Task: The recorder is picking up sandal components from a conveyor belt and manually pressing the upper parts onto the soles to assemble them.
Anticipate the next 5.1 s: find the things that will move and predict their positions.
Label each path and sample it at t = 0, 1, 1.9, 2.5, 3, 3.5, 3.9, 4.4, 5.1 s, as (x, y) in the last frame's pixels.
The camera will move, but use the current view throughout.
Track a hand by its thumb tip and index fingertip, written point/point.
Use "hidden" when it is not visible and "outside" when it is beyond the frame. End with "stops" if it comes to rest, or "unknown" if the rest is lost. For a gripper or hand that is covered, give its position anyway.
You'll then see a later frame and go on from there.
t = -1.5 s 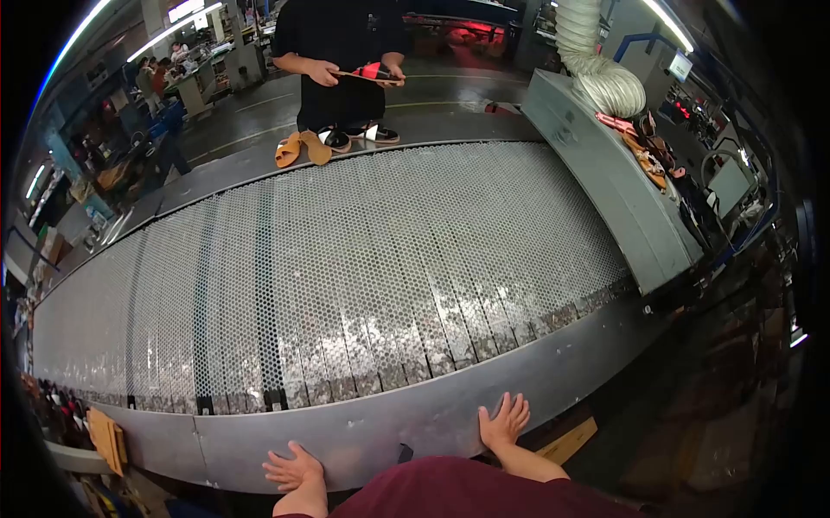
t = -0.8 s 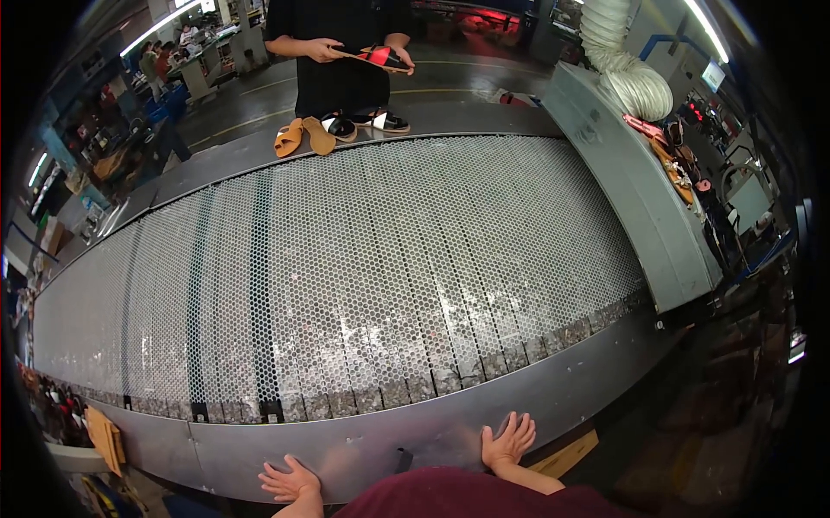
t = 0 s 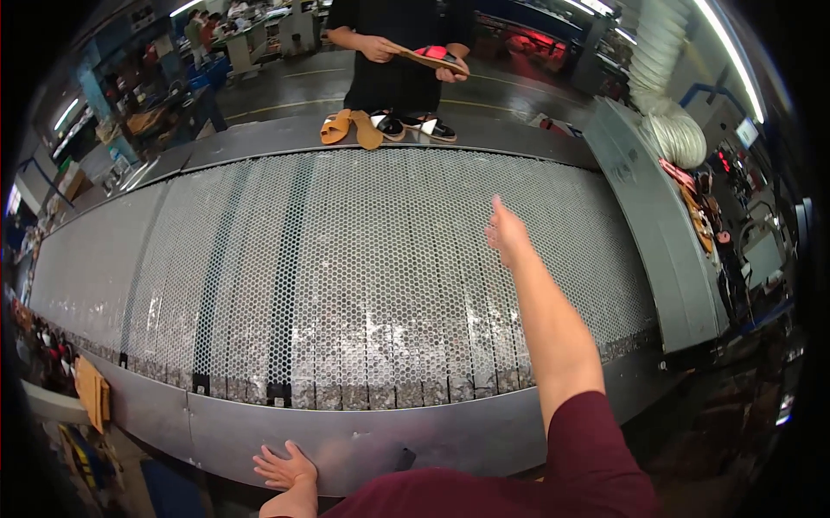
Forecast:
black and red sandal: (432, 57) (432, 57) (507, 327) (499, 364) (496, 376) (498, 379) (498, 378) (495, 377) (497, 387)
right hand: (495, 199)/(494, 212) (451, 148)/(451, 174) (528, 285)/(524, 290) (514, 320)/(511, 326) (529, 324)/(523, 327) (533, 328)/(527, 330) (532, 329)/(527, 330) (530, 333)/(521, 330) (525, 346)/(509, 344)

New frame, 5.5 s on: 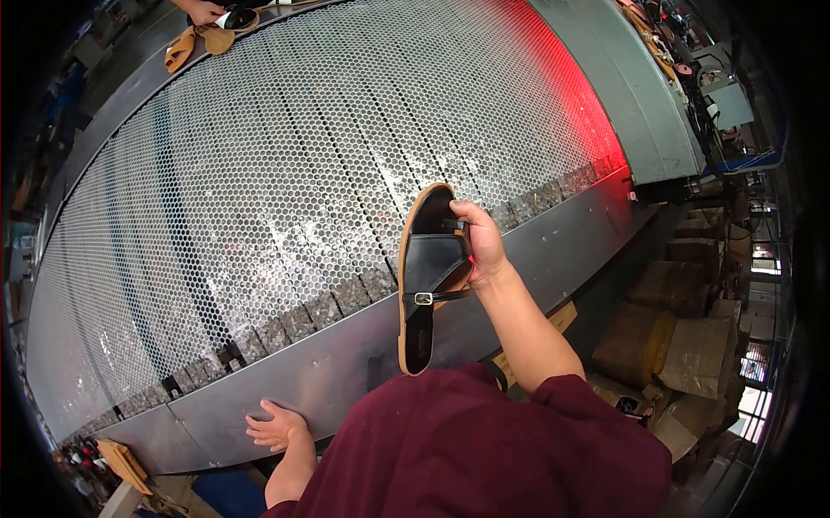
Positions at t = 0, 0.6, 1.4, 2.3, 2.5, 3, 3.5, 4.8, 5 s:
black and red sandal: (428, 275) (414, 273) (404, 267) (390, 236) (391, 236) (389, 235) (384, 232) (379, 246) (379, 245)
right hand: (455, 201)/(432, 206) (442, 208)/(431, 209) (446, 208)/(434, 203) (444, 227)/(445, 203) (443, 226)/(445, 204) (443, 224)/(447, 212) (445, 217)/(439, 230) (442, 236)/(440, 239) (442, 236)/(440, 239)

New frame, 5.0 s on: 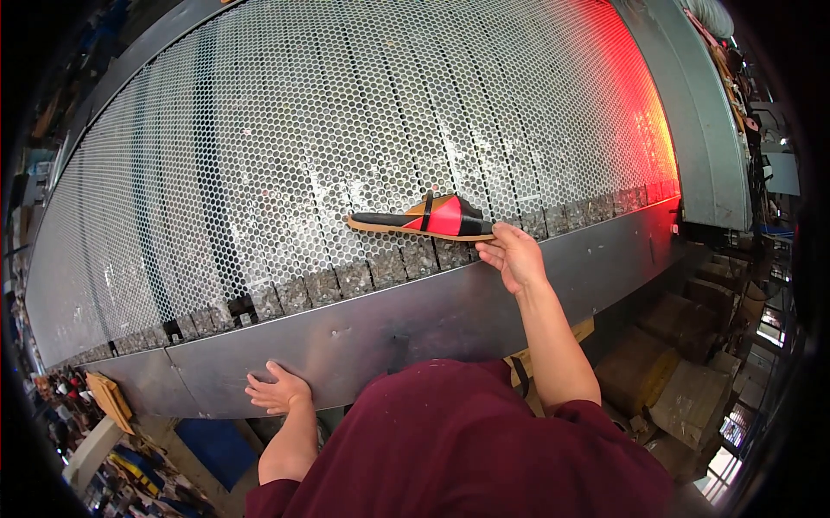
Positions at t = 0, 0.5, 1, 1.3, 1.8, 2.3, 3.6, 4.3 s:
black and red sandal: (427, 220) (427, 226) (427, 230) (429, 230) (429, 228) (427, 228) (440, 266) (427, 277)
right hand: (495, 225)/(492, 227) (491, 229)/(494, 219) (486, 236)/(481, 222) (484, 233)/(478, 216) (477, 232)/(472, 214) (476, 226)/(474, 210) (524, 187)/(495, 181) (515, 197)/(482, 188)

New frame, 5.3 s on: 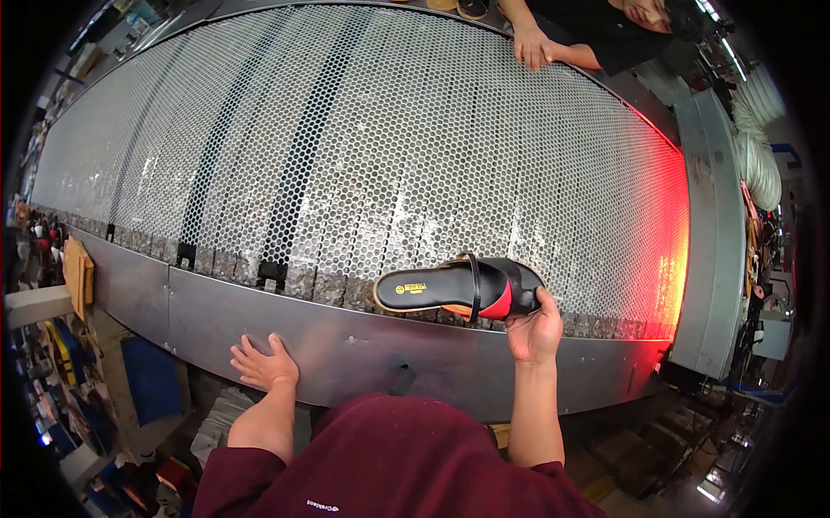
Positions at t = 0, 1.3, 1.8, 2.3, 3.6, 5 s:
black and red sandal: (463, 289) (579, 61) stops
right hand: (541, 289)/(527, 273) (543, 341)/(565, 342) (540, 338)/(564, 341) (540, 339)/(564, 342) (531, 345)/(556, 346) (527, 344)/(554, 346)

